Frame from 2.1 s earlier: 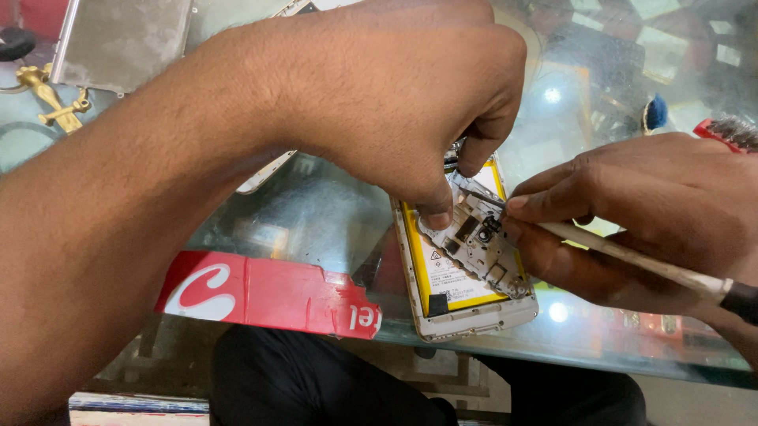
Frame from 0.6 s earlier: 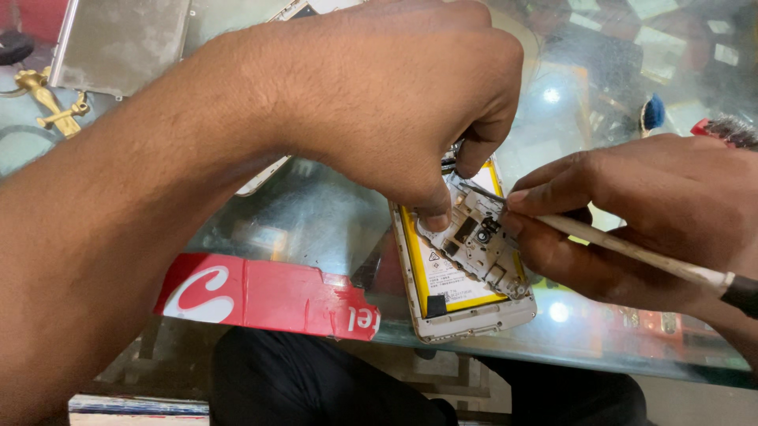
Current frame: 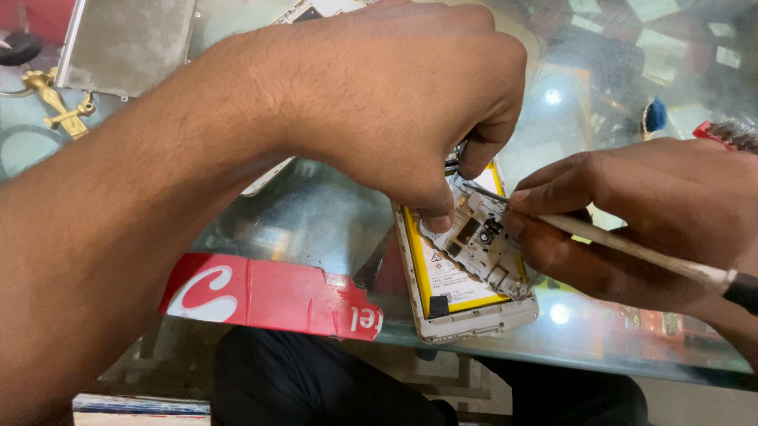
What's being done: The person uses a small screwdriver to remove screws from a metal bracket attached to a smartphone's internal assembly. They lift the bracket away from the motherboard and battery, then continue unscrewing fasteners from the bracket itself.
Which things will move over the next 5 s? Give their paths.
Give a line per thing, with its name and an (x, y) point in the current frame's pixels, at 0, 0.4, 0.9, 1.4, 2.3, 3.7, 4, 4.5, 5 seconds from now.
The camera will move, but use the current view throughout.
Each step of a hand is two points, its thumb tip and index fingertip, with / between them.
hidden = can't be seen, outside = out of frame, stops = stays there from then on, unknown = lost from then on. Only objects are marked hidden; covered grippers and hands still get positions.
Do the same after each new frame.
white-handled precision screwdriver: (616, 243) (616, 243) (616, 242) (618, 239) (641, 192) (682, 130) (655, 196) (597, 198) outside
silver-white phone bracket plate: (476, 235) (476, 236) (476, 235) (478, 235) (484, 235) (483, 232) (483, 232) (476, 225) (574, 51)
left hand: (427, 209)/(452, 150) (424, 211)/(453, 150) (425, 212)/(454, 150) (421, 212)/(446, 152) (424, 226)/(446, 159) (520, 109)/(495, 95) (532, 84)/(500, 73) (532, 30)/(486, 38) (535, 112)/(553, 6)
right hand: (525, 228)/(535, 199) (517, 229)/(528, 200) (507, 236)/(505, 196) (527, 227)/(535, 200) (563, 187)/(584, 164) outside/(628, 135) (532, 193)/(557, 159) (509, 224)/(521, 170) (615, 93)/(717, 51)

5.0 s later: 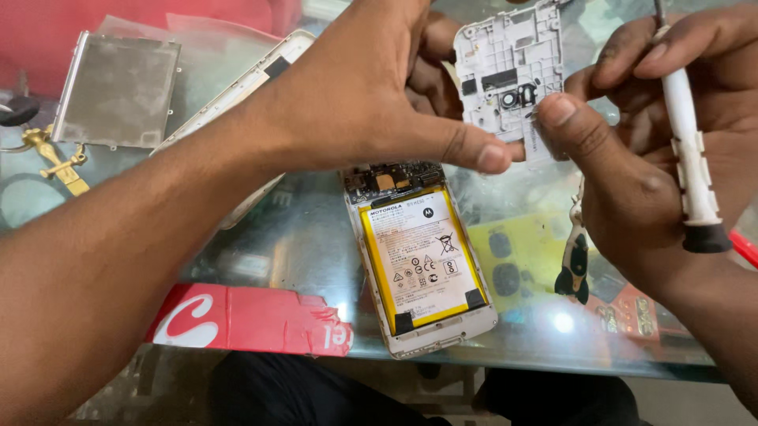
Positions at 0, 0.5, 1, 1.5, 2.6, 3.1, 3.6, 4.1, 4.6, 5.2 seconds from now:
white-handled precision screwdriver: (683, 124) (629, 84) (636, 154) (635, 148) (625, 176) (620, 186) (619, 179) (620, 179) (618, 174) (619, 171)
silver-white phone bracket plate: (510, 83) (488, 119) (476, 130) (493, 135) (493, 142) (486, 151) (487, 148) (484, 154) stops
left hand: (481, 137)/(489, 46) (458, 153)/(527, 72) (445, 156)/(500, 83) (458, 137)/(501, 113) (465, 148)/(505, 126) (464, 157)/(489, 130) (464, 155)/(496, 125) (463, 166)/(473, 145) (462, 158)/(479, 146) (464, 162)/(490, 145)
right hand: (557, 114)/(635, 76) (654, 95)/(605, 55) (557, 142)/(581, 118) (550, 138)/(575, 116) (519, 160)/(546, 142) (514, 178)/(532, 154) (509, 169)/(534, 149) (516, 174)/(534, 157) (517, 167)/(537, 151) (508, 162)/(540, 149)

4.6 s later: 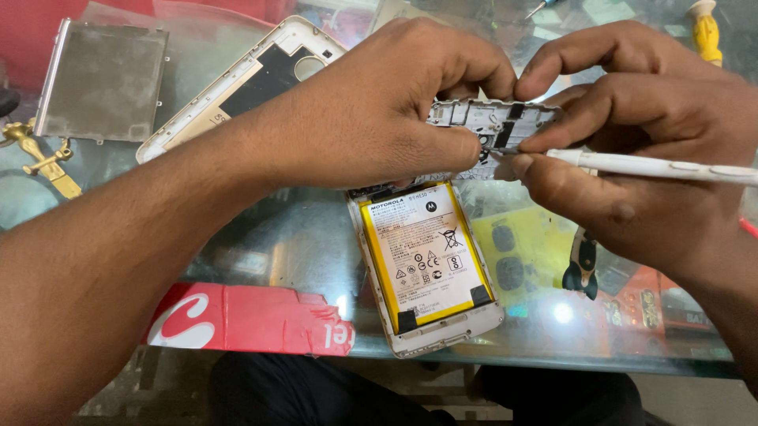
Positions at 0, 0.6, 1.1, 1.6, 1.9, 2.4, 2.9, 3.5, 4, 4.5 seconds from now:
right hand: (522, 158)/(543, 141) (513, 152)/(546, 139) (509, 155)/(543, 140) (513, 167)/(534, 145) (510, 161)/(539, 142) (513, 165)/(540, 147) (507, 166)/(542, 147) (509, 165)/(535, 148) (508, 170)/(538, 149) (518, 170)/(536, 151)

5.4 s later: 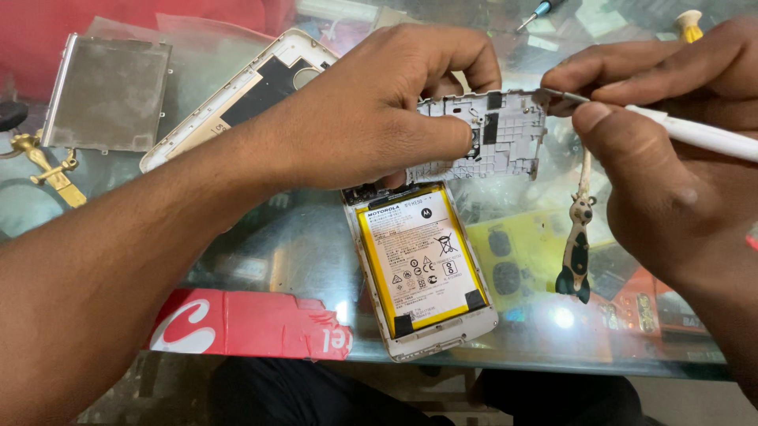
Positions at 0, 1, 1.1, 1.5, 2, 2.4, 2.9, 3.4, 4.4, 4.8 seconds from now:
white-handled precision screwdriver: (675, 128) (629, 149) stops
silver-white phone bracket plate: (480, 136) (485, 146) (486, 146) (485, 147) (485, 151) (485, 152) (485, 154) stops
left hand: (459, 140)/(477, 114) (465, 153)/(481, 123) (465, 154)/(483, 123) (465, 155)/(482, 125) (466, 159)/(484, 125) (467, 159)/(483, 128) (465, 160)/(482, 128) (467, 160)/(482, 134) (470, 163)/(481, 137) (466, 164)/(477, 138)
right hand: (599, 104)/(619, 95) (532, 137)/(553, 122) (532, 139)/(552, 128) (527, 138)/(550, 126) (531, 144)/(552, 132) (533, 140)/(554, 129) (534, 144)/(552, 133) (536, 146)/(558, 136) stops

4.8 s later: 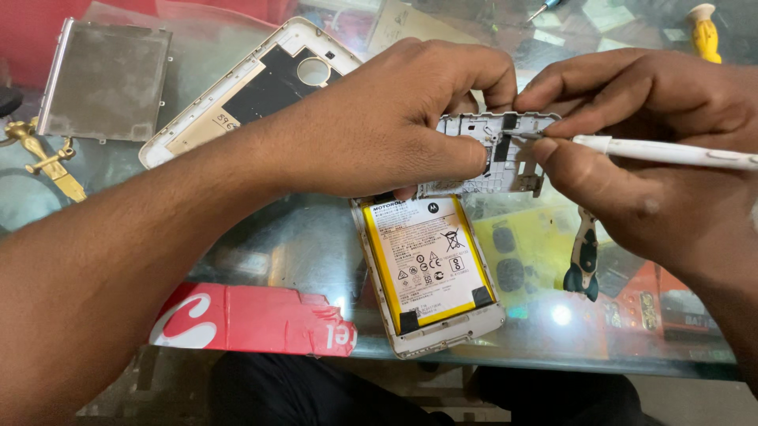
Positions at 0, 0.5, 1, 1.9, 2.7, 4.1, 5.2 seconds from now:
white-handled precision screwdriver: (637, 148) (632, 152) (636, 154) (637, 153) (648, 111) (641, 145) (657, 166)
silver-white phone bracket plate: (490, 154) (488, 154) (490, 156) (490, 154) (508, 140) (501, 132) (514, 132)
left hand: (474, 159)/(485, 132) (477, 158)/(486, 130) (473, 160)/(483, 134) (479, 157)/(487, 132) (504, 121)/(489, 104) (492, 43)/(472, 59) (509, 135)/(507, 91)
right hand: (544, 143)/(567, 131) (539, 144)/(562, 137) (544, 145)/(564, 136) (542, 147)/(559, 141) (557, 117)/(560, 113) (546, 114)/(562, 106) (531, 108)/(531, 90)

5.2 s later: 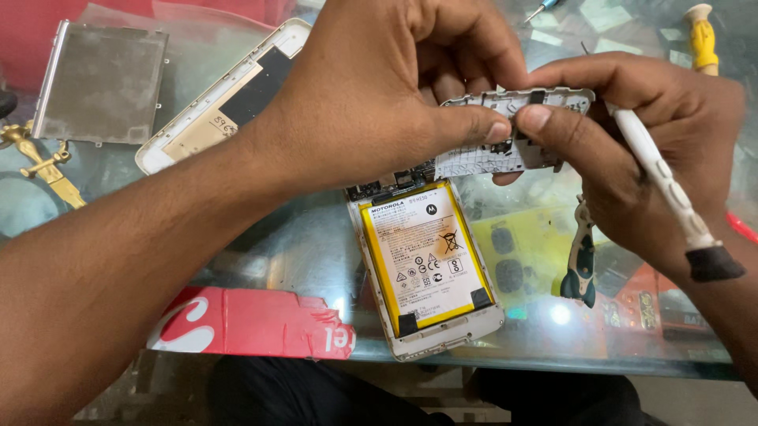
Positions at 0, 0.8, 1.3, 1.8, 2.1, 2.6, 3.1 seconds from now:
white-handled precision screwdriver: (655, 166) (652, 172) (665, 167) (666, 162) (665, 166) (654, 174) (703, 79)
silver-white phone bracket plate: (512, 133) (511, 146) (503, 139) (505, 132) (503, 138) (509, 139) (525, 123)
left hand: (507, 136)/(505, 92) (516, 136)/(508, 104) (478, 70)/(505, 92) (465, 98)/(486, 87) (468, 85)/(473, 98) (458, 97)/(474, 98) (484, 125)/(497, 82)
right hand: (529, 108)/(529, 90) (541, 125)/(533, 99) (558, 113)/(528, 89) (557, 103)/(522, 83) (560, 108)/(525, 86) (555, 110)/(524, 86) (655, 53)/(602, 16)

